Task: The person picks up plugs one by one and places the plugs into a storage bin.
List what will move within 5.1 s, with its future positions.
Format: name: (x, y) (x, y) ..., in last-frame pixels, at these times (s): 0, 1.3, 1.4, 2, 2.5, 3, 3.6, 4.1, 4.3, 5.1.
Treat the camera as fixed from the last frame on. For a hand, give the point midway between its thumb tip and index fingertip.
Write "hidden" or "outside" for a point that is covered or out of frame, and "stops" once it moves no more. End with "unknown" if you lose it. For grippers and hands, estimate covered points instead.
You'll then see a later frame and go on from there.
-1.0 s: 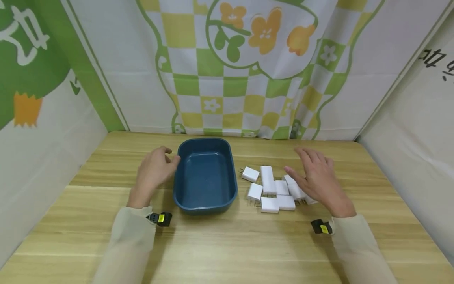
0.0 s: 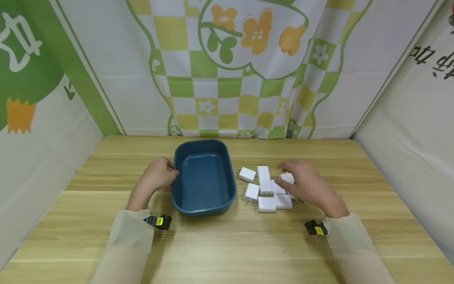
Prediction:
dark blue storage bin: (204, 178) (213, 182) stops
white charger plug: (267, 204) (267, 204) (267, 204) (266, 204) (269, 200) (272, 191) (256, 172) (237, 160) (232, 157) (219, 158)
left hand: (172, 169) (180, 177) stops
right hand: (270, 174) (256, 204) (256, 204) (257, 204) (258, 200) (262, 191) (245, 173) (227, 161) (223, 158) (215, 160)

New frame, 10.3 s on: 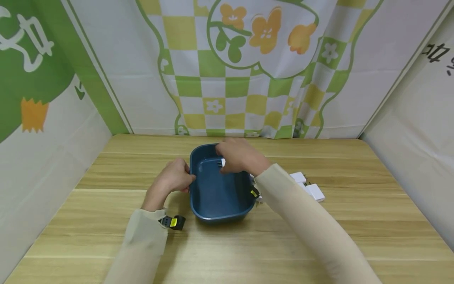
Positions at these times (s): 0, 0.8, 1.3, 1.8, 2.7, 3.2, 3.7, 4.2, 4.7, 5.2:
right hand: (215, 165) (231, 171) (241, 173) (248, 173) (253, 189) (253, 191) (253, 191) (249, 194) (252, 194) (254, 195)

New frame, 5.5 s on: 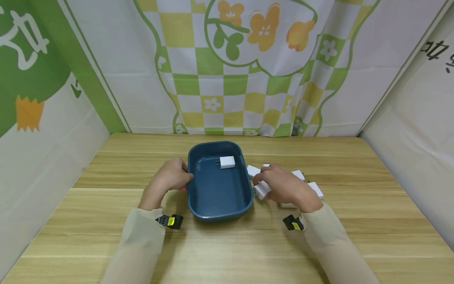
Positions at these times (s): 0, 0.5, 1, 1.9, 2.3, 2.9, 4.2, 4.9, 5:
white charger plug: (262, 189) (268, 185) (271, 181) (252, 169) (244, 167) (232, 164) (224, 169) stops
right hand: (254, 191) (259, 187) (260, 182) (242, 170) (235, 168) (224, 165) (219, 169) stops

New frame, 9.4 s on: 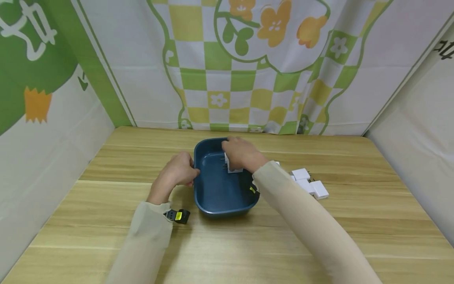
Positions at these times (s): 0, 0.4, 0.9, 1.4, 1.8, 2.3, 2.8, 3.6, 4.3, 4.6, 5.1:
right hand: (222, 159) (222, 160) (226, 159) (241, 160) (251, 161) (252, 164) (249, 165) stops

